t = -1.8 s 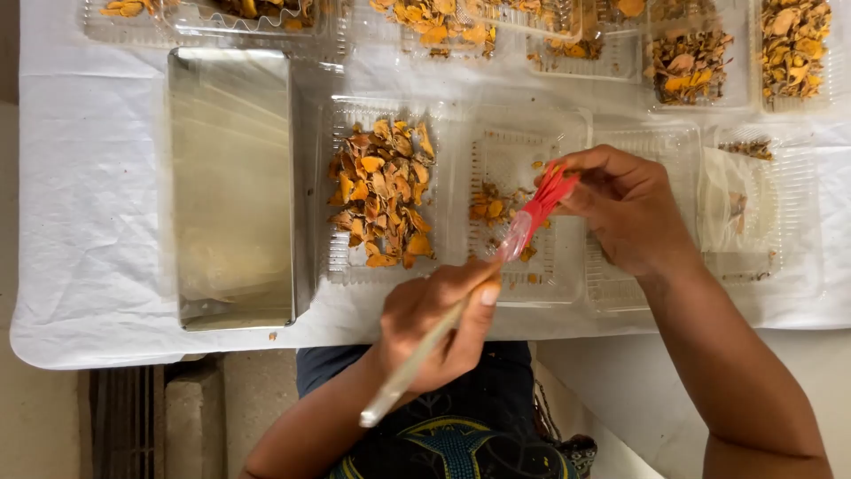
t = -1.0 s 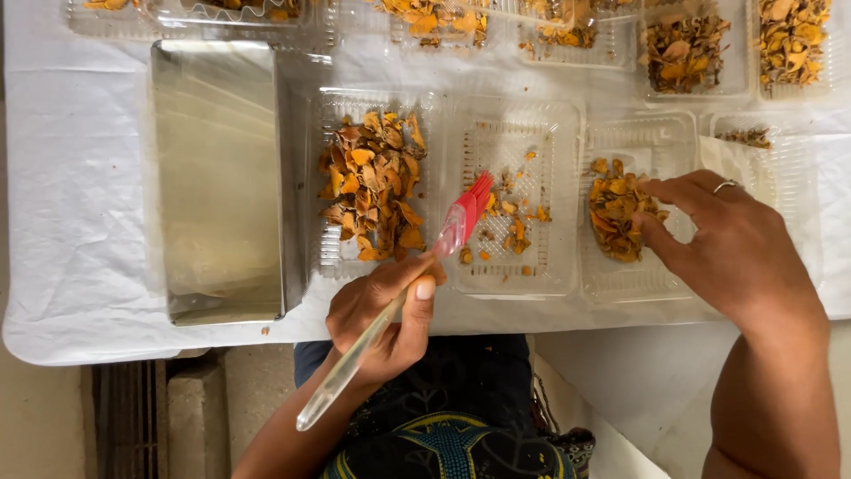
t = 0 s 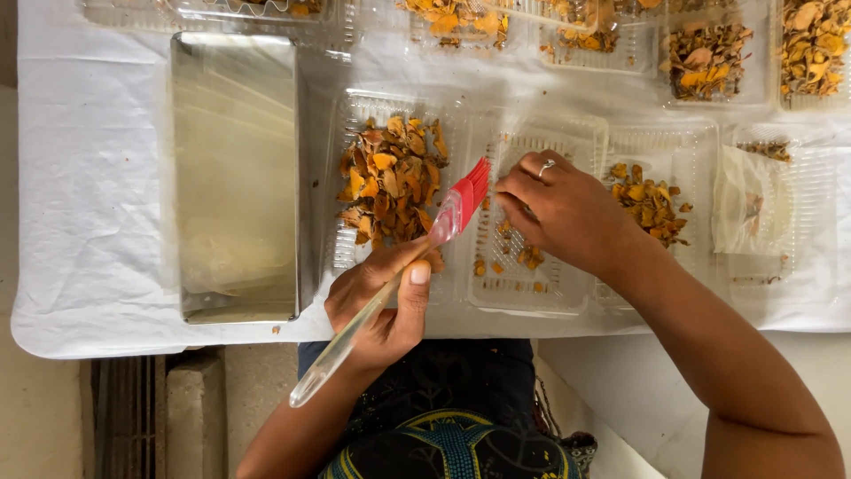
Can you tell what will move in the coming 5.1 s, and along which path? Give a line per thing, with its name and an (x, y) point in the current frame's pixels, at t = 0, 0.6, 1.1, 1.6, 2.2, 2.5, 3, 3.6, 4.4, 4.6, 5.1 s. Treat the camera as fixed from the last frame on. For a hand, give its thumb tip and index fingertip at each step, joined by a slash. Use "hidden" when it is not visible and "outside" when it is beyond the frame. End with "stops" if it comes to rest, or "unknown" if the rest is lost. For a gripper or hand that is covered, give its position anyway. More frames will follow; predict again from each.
red silicone brush with clear handle: (410, 263) (420, 271) (469, 286) (453, 299) (511, 276) (512, 270) (487, 277) (429, 285) (410, 284) (407, 287) (464, 297)
small dried turmeric bit: hidden hidden (560, 174) (623, 174) hidden hidden hidden hidden hidden hidden hidden
left hand: (418, 262)/(427, 240) (431, 273)/(437, 250) (474, 288)/(489, 270) (465, 298)/(472, 283) (538, 266)/(541, 254) (534, 259)/(545, 242) (522, 276)/(503, 293) (459, 275)/(462, 265) (428, 263)/(441, 265) (428, 268)/(440, 263) (480, 295)/(486, 265)
right hand: (495, 200)/(507, 198) (519, 229)/(511, 202) (566, 193)/(558, 176) (630, 194)/(633, 167) (609, 236)/(605, 213) (600, 240)/(602, 215) (595, 243)/(602, 216) (555, 195)/(530, 156) (517, 222)/(498, 216) (514, 218)/(501, 213) (555, 191)/(551, 163)

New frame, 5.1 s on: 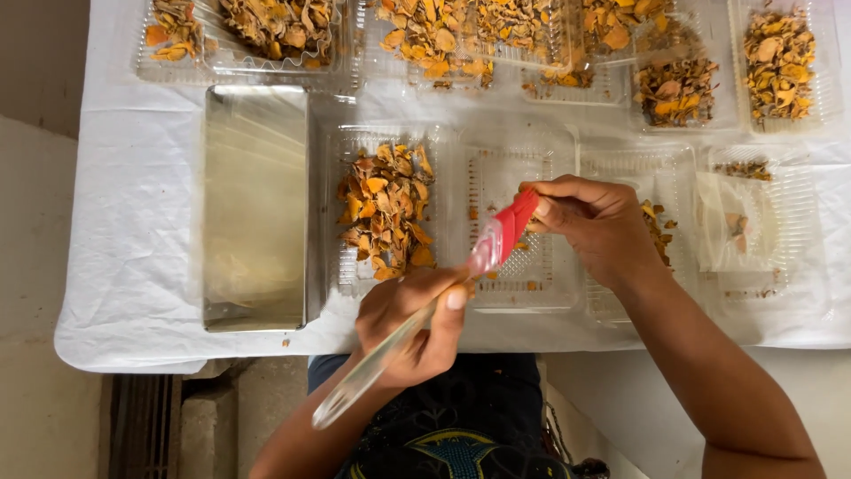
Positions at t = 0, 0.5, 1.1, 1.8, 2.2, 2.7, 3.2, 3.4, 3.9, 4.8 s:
red silicone brush with clear handle: (445, 297) (406, 292) (386, 279) (382, 273) (384, 276) (449, 299) (402, 283) (402, 282) (398, 272) (402, 270)
small dried turmeric bit: (533, 196) (597, 226) hidden hidden hidden hidden hidden hidden hidden hidden
small dried turmeric bit: hidden hidden hidden hidden hidden (542, 203) (627, 230) hidden hidden hidden
left hand: (459, 295)/(464, 269) (419, 288)/(425, 266) (401, 266)/(410, 252) (396, 265)/(406, 249) (399, 268)/(410, 252) (454, 300)/(471, 287) (415, 279)/(415, 259) (415, 277)/(417, 257) (411, 263)/(418, 246) (411, 263)/(420, 248)
right hand: (537, 210)/(533, 186) (612, 244)/(606, 228) (483, 283)/(482, 221) (509, 235)/(503, 240) (511, 259)/(499, 247) (546, 216)/(545, 198) (635, 242)/(634, 238) (547, 234)/(536, 217) (468, 258)/(474, 239) (523, 264)/(497, 256)

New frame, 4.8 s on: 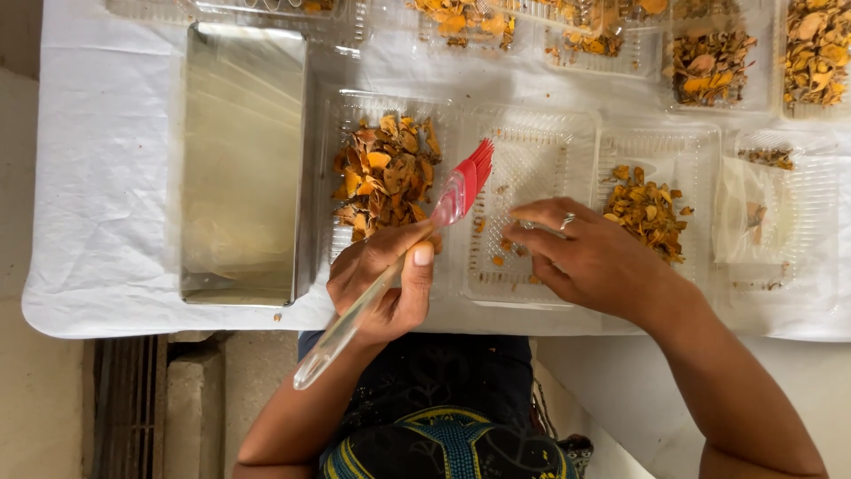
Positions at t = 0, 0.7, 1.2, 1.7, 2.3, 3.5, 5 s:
red silicone brush with clear handle: (412, 250) (417, 249) (415, 246) (410, 266) (428, 293) (278, 306) (313, 302)
small dried turmeric bit: (505, 245) (505, 245) (500, 254) (553, 241) (631, 223) hidden hidden
left hand: (422, 243)/(433, 226) (430, 246)/(432, 223) (424, 239)/(436, 222) (425, 259)/(432, 243) (438, 300)/(440, 282) (284, 342)/(278, 303) (323, 304)/(321, 284)
right hand: (535, 246)/(509, 237) (534, 289)/(513, 238) (497, 269)/(499, 239) (506, 248)/(513, 257) (633, 230)/(643, 222) (419, 196)/(411, 148) (525, 196)/(525, 181)

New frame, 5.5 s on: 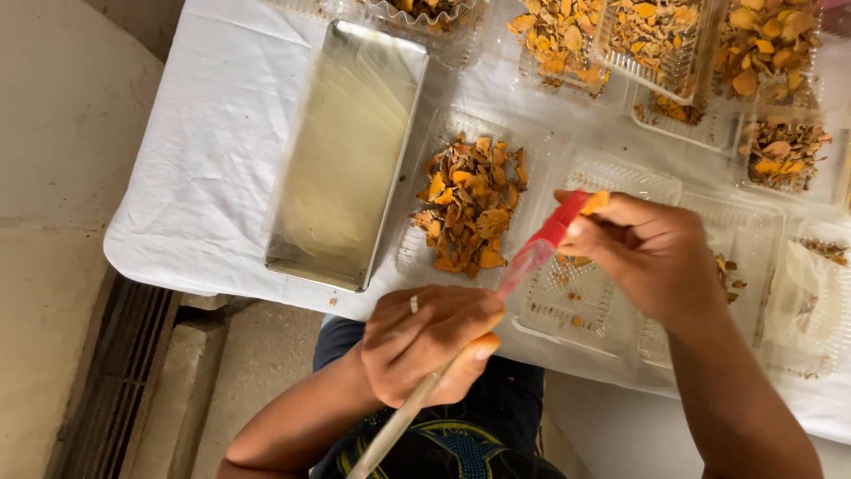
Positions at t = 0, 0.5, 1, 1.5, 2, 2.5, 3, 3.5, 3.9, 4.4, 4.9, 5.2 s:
red silicone brush with clear handle: (485, 313) (460, 321) (384, 306) (422, 320) (390, 302) (369, 308) (389, 330) (379, 316) (380, 314) (406, 319) (358, 305) (343, 315)
dried orange turmeric slices: (593, 204) (591, 234) hidden hidden hidden hidden hidden hidden hidden hidden hidden hidden
round dried turmeric slice: (492, 222) (492, 222) (484, 221) (504, 221) (553, 252) hidden hidden hidden hidden hidden hidden hidden
dried orange turmeric slice: (491, 259) (491, 259) (491, 259) (491, 259) (491, 259) (488, 238) (485, 215) (565, 260) hidden hidden hidden hidden
narrow dried turmeric slice: hidden hidden hidden hidden hidden hidden (484, 248) (484, 248) (492, 250) (500, 232) (546, 285) (546, 285)
left hand: (490, 342)/(492, 311) (486, 311)/(483, 294) (394, 320)/(395, 290) (424, 344)/(429, 322) (392, 325)/(391, 292) (375, 327)/(371, 297) (402, 330)/(408, 315) (389, 325)/(391, 301) (380, 336)/(381, 305) (416, 325)/(421, 306) (362, 322)/(367, 296) (344, 344)/(345, 311)
right hand: (571, 234)/(564, 218) (581, 255)/(573, 221) (497, 235)/(499, 212) (532, 234)/(525, 226) (550, 268)/(564, 248) (476, 256)/(487, 248) (504, 218)/(506, 223) (587, 266)/(591, 244) (511, 237)/(520, 246) (527, 239)/(527, 227) (544, 251)/(554, 238) (469, 199)/(489, 190)

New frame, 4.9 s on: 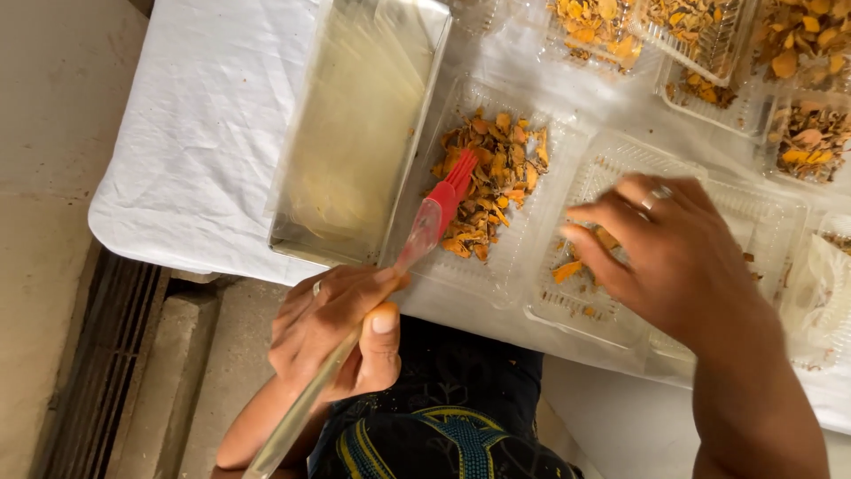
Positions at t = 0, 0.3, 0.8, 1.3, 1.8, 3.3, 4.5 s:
red silicone brush with clear handle: (382, 293) (366, 304) (447, 297) (425, 285) (400, 291) (388, 293) (370, 299)
pale dried turmeric slice: hidden hidden (536, 152) (605, 234) hidden hidden hidden
left hand: (387, 312)/(389, 282) (368, 335)/(368, 299) (459, 300)/(457, 281) (435, 296)/(431, 274) (407, 304)/(407, 279) (400, 305)/(397, 278) (380, 312)/(381, 286)
right hand: (570, 237)/(581, 223) (489, 178)/(509, 169) (548, 176)/(543, 162) (598, 250)/(601, 230) (506, 194)/(511, 179) (492, 190)/(492, 206) (497, 166)/(511, 190)

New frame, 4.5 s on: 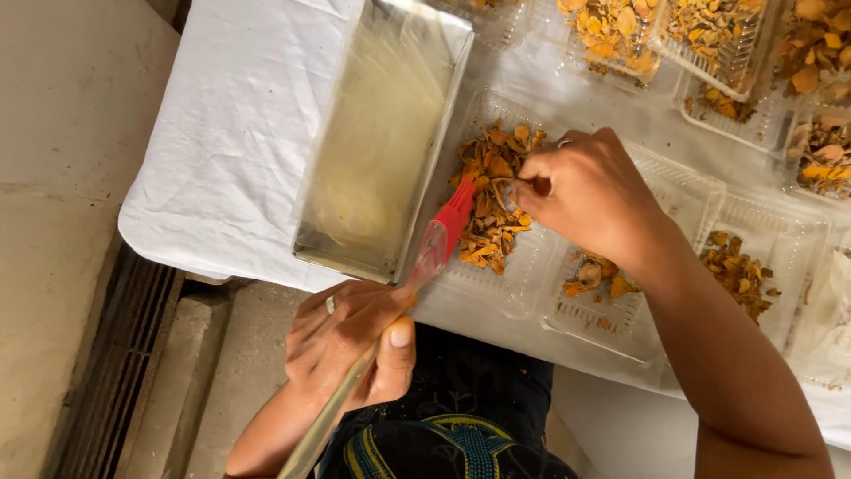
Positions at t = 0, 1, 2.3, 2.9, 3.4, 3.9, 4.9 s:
red silicone brush with clear handle: (392, 313) (415, 310) (415, 326) (487, 319) (398, 313) (383, 319) (400, 318)
dark dried turmeric slice: hidden hidden (548, 168) (570, 204) (610, 230) hidden hidden
dried turmeric piece: hidden hidden hidden hidden hidden (487, 210) (613, 255)
left hand: (402, 326)/(402, 300) (423, 317)/(421, 299) (411, 362)/(408, 331) (496, 336)/(496, 314) (401, 343)/(398, 306) (387, 347)/(387, 310) (408, 333)/(410, 300)
right hand: (513, 180)/(528, 204) (514, 170)/(521, 177) (535, 176)/(539, 160) (580, 212)/(569, 200) (593, 255)/(589, 217) (491, 213)/(485, 209) (621, 270)/(629, 237)

